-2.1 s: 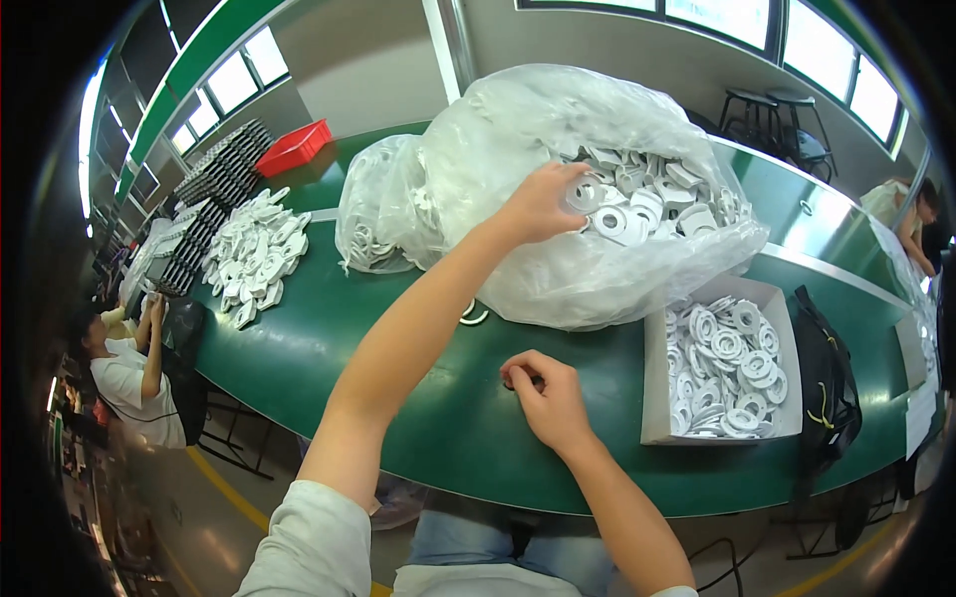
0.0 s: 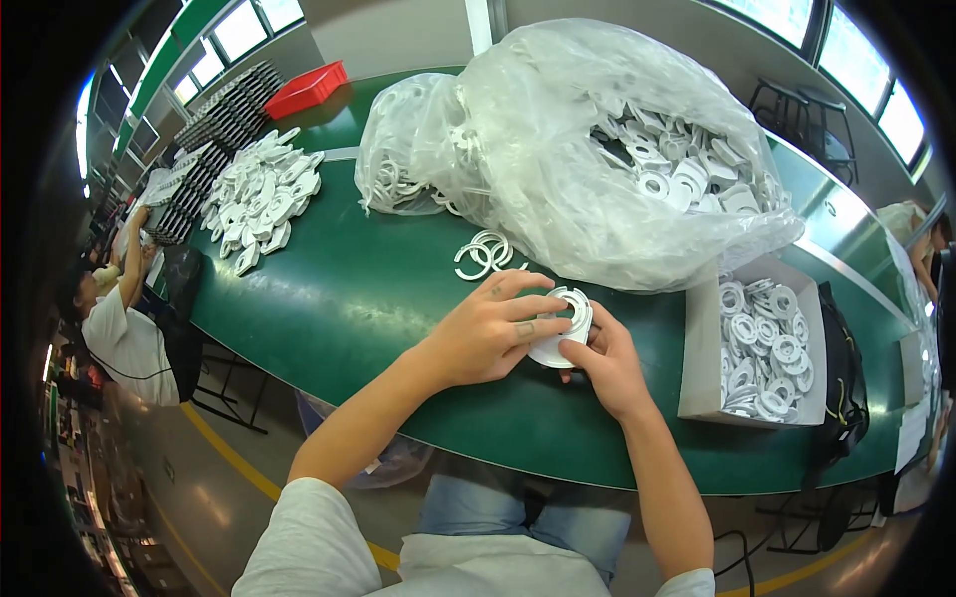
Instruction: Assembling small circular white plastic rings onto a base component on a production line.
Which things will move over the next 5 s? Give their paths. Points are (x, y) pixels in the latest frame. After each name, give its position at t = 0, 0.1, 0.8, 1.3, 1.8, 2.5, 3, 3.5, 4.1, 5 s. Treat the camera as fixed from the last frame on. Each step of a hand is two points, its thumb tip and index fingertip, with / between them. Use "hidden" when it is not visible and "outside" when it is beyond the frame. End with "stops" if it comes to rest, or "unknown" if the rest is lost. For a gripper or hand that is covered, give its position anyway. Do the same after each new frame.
white plastic base plate: (559, 333) (553, 334) (554, 330) (552, 339) (550, 347) (572, 321) (579, 319) (577, 318) (586, 316) (575, 351)
white grooved round insert: (568, 310) (561, 312) (556, 312) (549, 316) (546, 325) (575, 301) (582, 300) (576, 301) (583, 299) (571, 334)
white plastic C-ring: hidden hidden (478, 261) (532, 299) (544, 323) (575, 300) (582, 299) (577, 300) (584, 297) (571, 333)
left hand: (529, 335)/(566, 323) (520, 334)/(560, 326) (481, 245)/(504, 223) (541, 277)/(547, 273) (557, 313)/(565, 301) (568, 308)/(573, 287) (574, 323)/(584, 291) (563, 292)/(576, 288) (564, 296)/(579, 297) (568, 317)/(569, 312)
right hand: (559, 342)/(557, 306) (555, 344)/(550, 308) (559, 342)/(553, 302) (565, 349)/(553, 300) (561, 352)/(549, 308) (574, 323)/(578, 293) (579, 320)/(585, 290) (574, 322)/(579, 296) (585, 315)/(585, 298) (585, 312)/(578, 335)

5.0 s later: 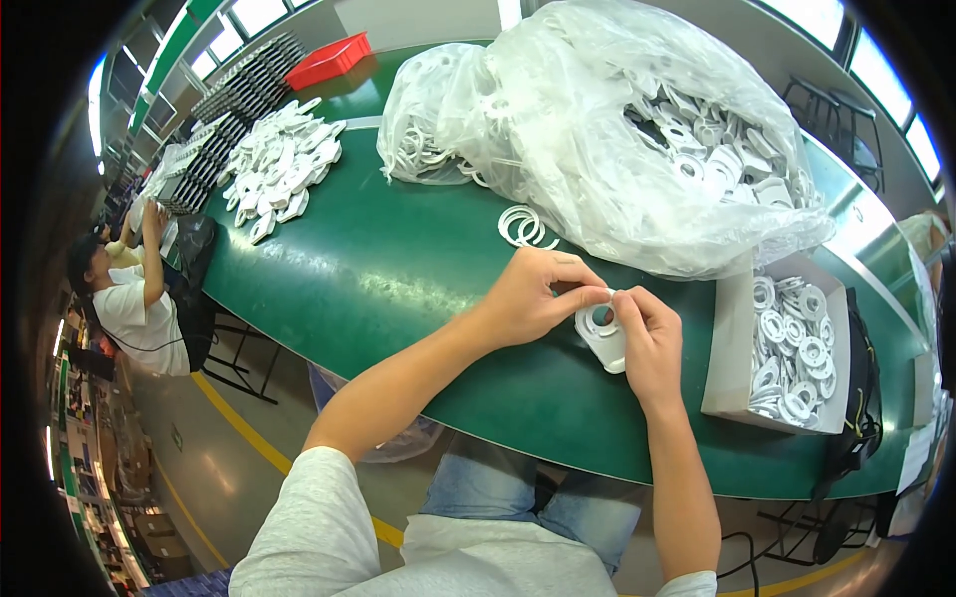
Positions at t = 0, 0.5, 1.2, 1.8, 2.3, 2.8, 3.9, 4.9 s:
white plastic base plate: hidden hidden hidden (689, 176) (684, 177) (622, 305) (604, 307) (602, 302)
left hand: (601, 298)/(602, 292) (591, 317)/(607, 289) (440, 89)/(433, 70) (661, 110)/(664, 102) (672, 172)/(670, 155) (656, 275)/(666, 266) (560, 303)/(585, 283) (506, 192)/(502, 186)
right hand: (618, 294)/(609, 318) (633, 281)/(612, 311) (609, 291)/(592, 307) (596, 294)/(586, 307) (589, 296)/(579, 306) (604, 304)/(600, 274) (603, 318)/(600, 270) (602, 314)/(597, 275)

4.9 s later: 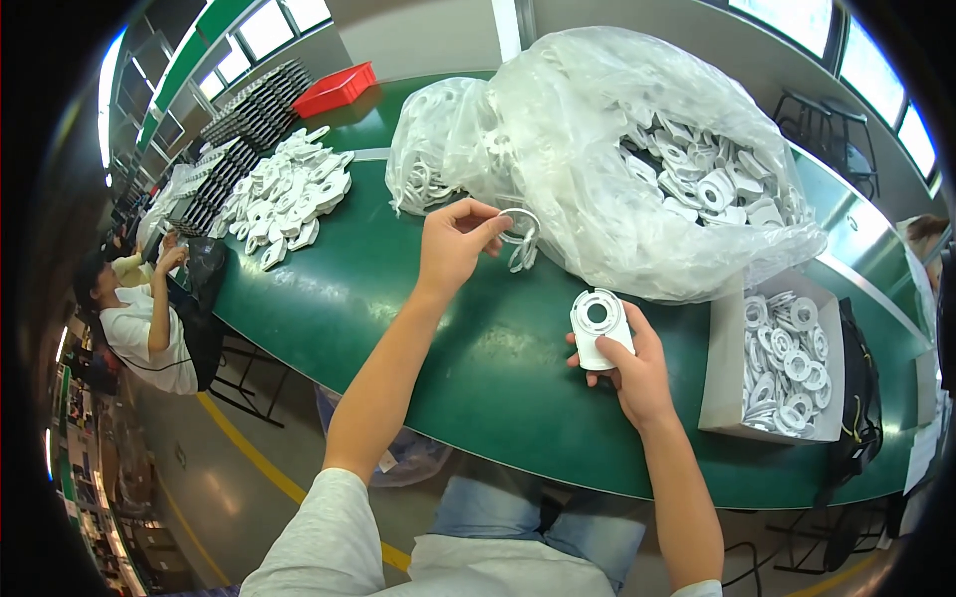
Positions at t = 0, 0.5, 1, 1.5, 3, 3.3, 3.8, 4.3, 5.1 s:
white plastic base plate: (600, 328) (602, 328) (605, 328) (609, 328) (612, 336) (606, 344) (597, 361) (610, 351) hidden
white grooved round insert: (597, 313) (598, 311) (601, 310) (604, 310) (611, 320) (604, 328) (593, 345) (606, 335) hidden
white plastic C-ring: (517, 227) (584, 275) (602, 303) (605, 310) (611, 317) (604, 325) (593, 344) (606, 333) hidden
left hand: (508, 226)/(504, 220) (563, 278)/(567, 262) (578, 318)/(598, 304) (566, 335)/(606, 332) (591, 314)/(596, 313) (592, 310)/(599, 292) (594, 326)/(599, 323) (599, 349)/(617, 310) (539, 158)/(546, 135)
right hand: (601, 341)/(595, 304) (601, 341)/(598, 302) (604, 341)/(599, 302) (607, 345)/(601, 301) (628, 313)/(602, 312) (614, 319)/(597, 324) (610, 322)/(596, 355) (633, 313)/(609, 335) (604, 323)/(589, 347)

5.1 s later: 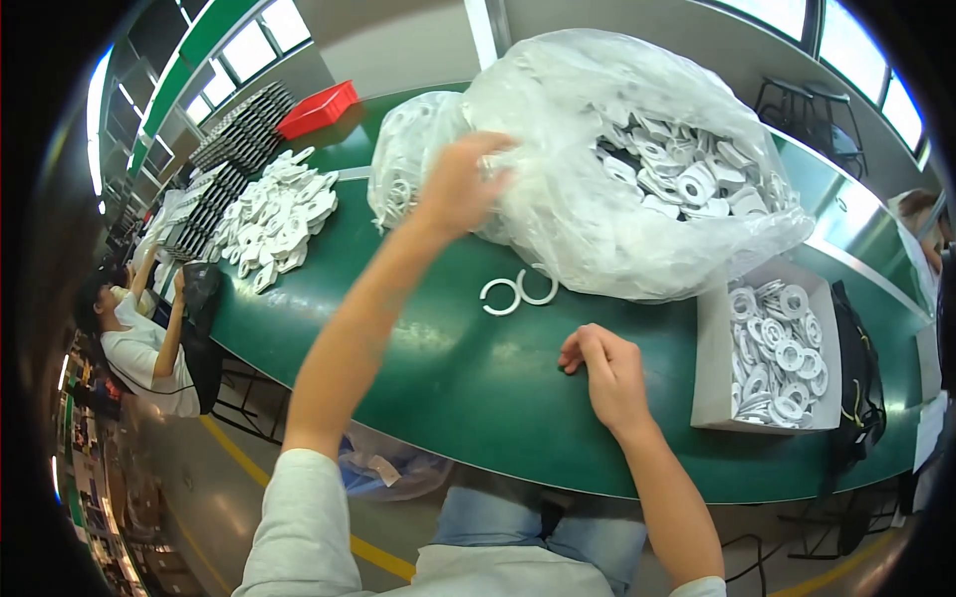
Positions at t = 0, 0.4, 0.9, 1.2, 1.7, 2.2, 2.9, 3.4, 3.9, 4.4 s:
white plastic base plate: hidden hidden (616, 217) (600, 257) (572, 319) (576, 332) (582, 337) (581, 336) (578, 337) hidden
white plastic C-ring: (500, 297) (500, 297) (500, 297) (500, 297) (500, 297) (501, 297) (502, 297) (514, 261) (517, 295) (486, 291)
left hand: (506, 167)/(512, 143) (641, 194)/(649, 190) (608, 201)/(604, 198) (667, 315)/(673, 300) (742, 293)/(743, 293) (570, 306)/(575, 289) (500, 319)/(501, 281) (514, 288)/(517, 257) (525, 265)/(530, 251) (485, 274)/(493, 264)
right hand: (581, 328)/(569, 352) (565, 334)/(558, 354) (625, 315)/(659, 276) (633, 302)/(621, 279) (559, 347)/(572, 319) (572, 340)/(575, 302) (588, 331)/(579, 311) (590, 326)/(578, 308) (581, 345)/(577, 308) unknown

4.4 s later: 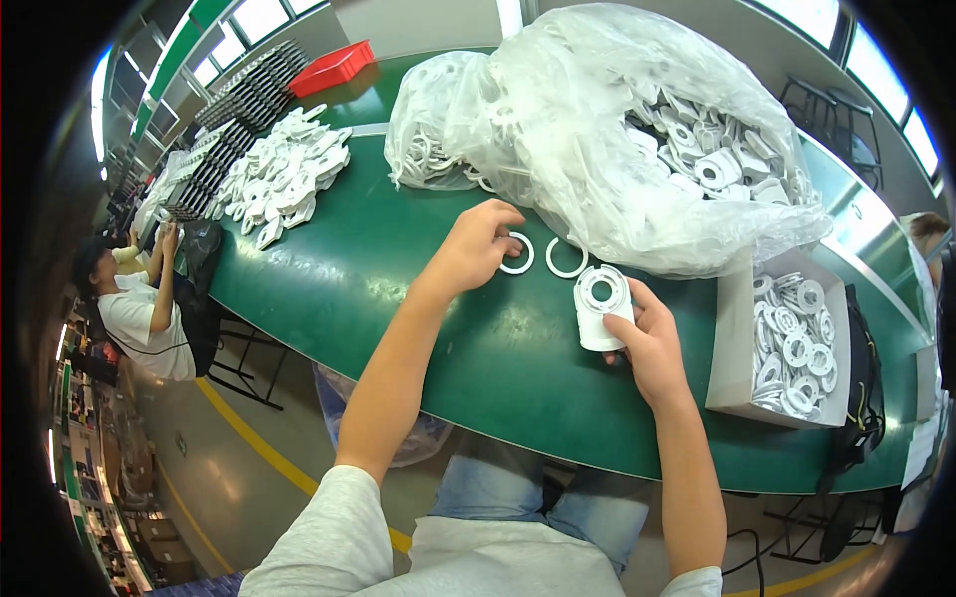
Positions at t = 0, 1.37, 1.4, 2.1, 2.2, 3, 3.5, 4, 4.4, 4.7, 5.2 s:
white plastic base plate: hidden (599, 312) (599, 312) (603, 313) (603, 312) (615, 302) (633, 310) (614, 334) (623, 297) stops
white grooved round insert: hidden (594, 294) (594, 294) (599, 294) (599, 293) (615, 285) (633, 294) (613, 315) (626, 278) (621, 283) (621, 286)
white plastic C-ring: (514, 252) (593, 291) (593, 291) (598, 290) (598, 290) (614, 283) (632, 292) (612, 313) (626, 276) (620, 281) (616, 285)
left hand: (512, 236)/(521, 226) (601, 276)/(607, 264) (602, 277)/(608, 265) (605, 274)/(604, 265) (603, 272)/(605, 262) (598, 272)/(603, 271) (608, 286)/(611, 282) (609, 293)/(608, 296) (614, 294)/(623, 269) (609, 305)/(615, 276) (608, 264)/(609, 273)

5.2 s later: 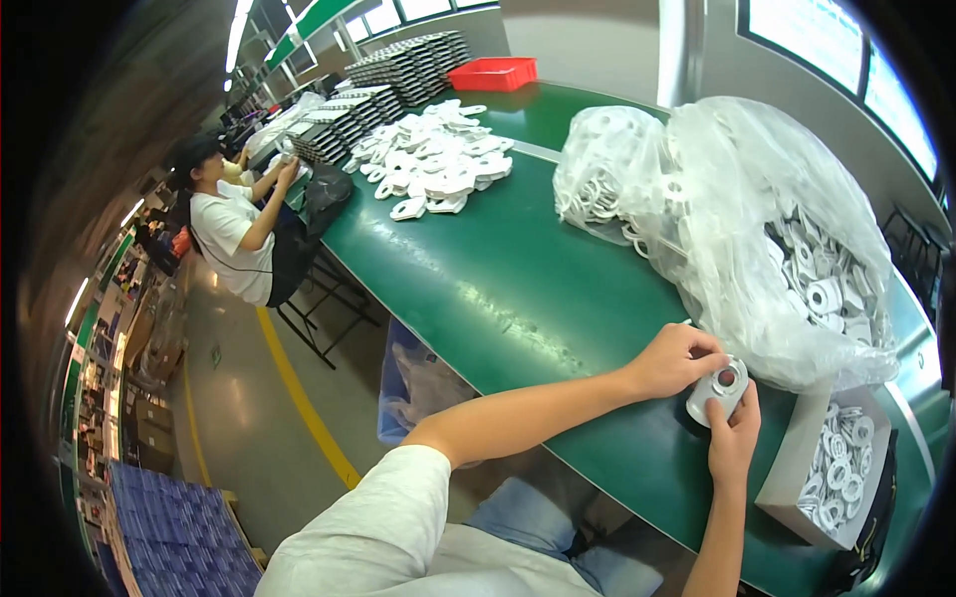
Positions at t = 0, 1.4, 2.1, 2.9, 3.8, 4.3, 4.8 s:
white plastic base plate: hidden (776, 239) (698, 374) (686, 371) (718, 393) (722, 394) (711, 390)
white grooved round insert: hidden hidden hidden (862, 427) (717, 377) (721, 378) (713, 373)
left hand: (724, 356)/(720, 364) (773, 228)/(768, 225) (815, 461)/(819, 462) (847, 446)/(855, 435) (681, 320)/(677, 308) (679, 328)/(683, 323) (692, 336)/(689, 337)
right hand: (712, 400)/(724, 368) (688, 393)/(688, 383) (695, 384)/(701, 375) (687, 381)/(689, 371) (722, 387)/(721, 386) (727, 386)/(724, 385) (728, 385)/(717, 382)

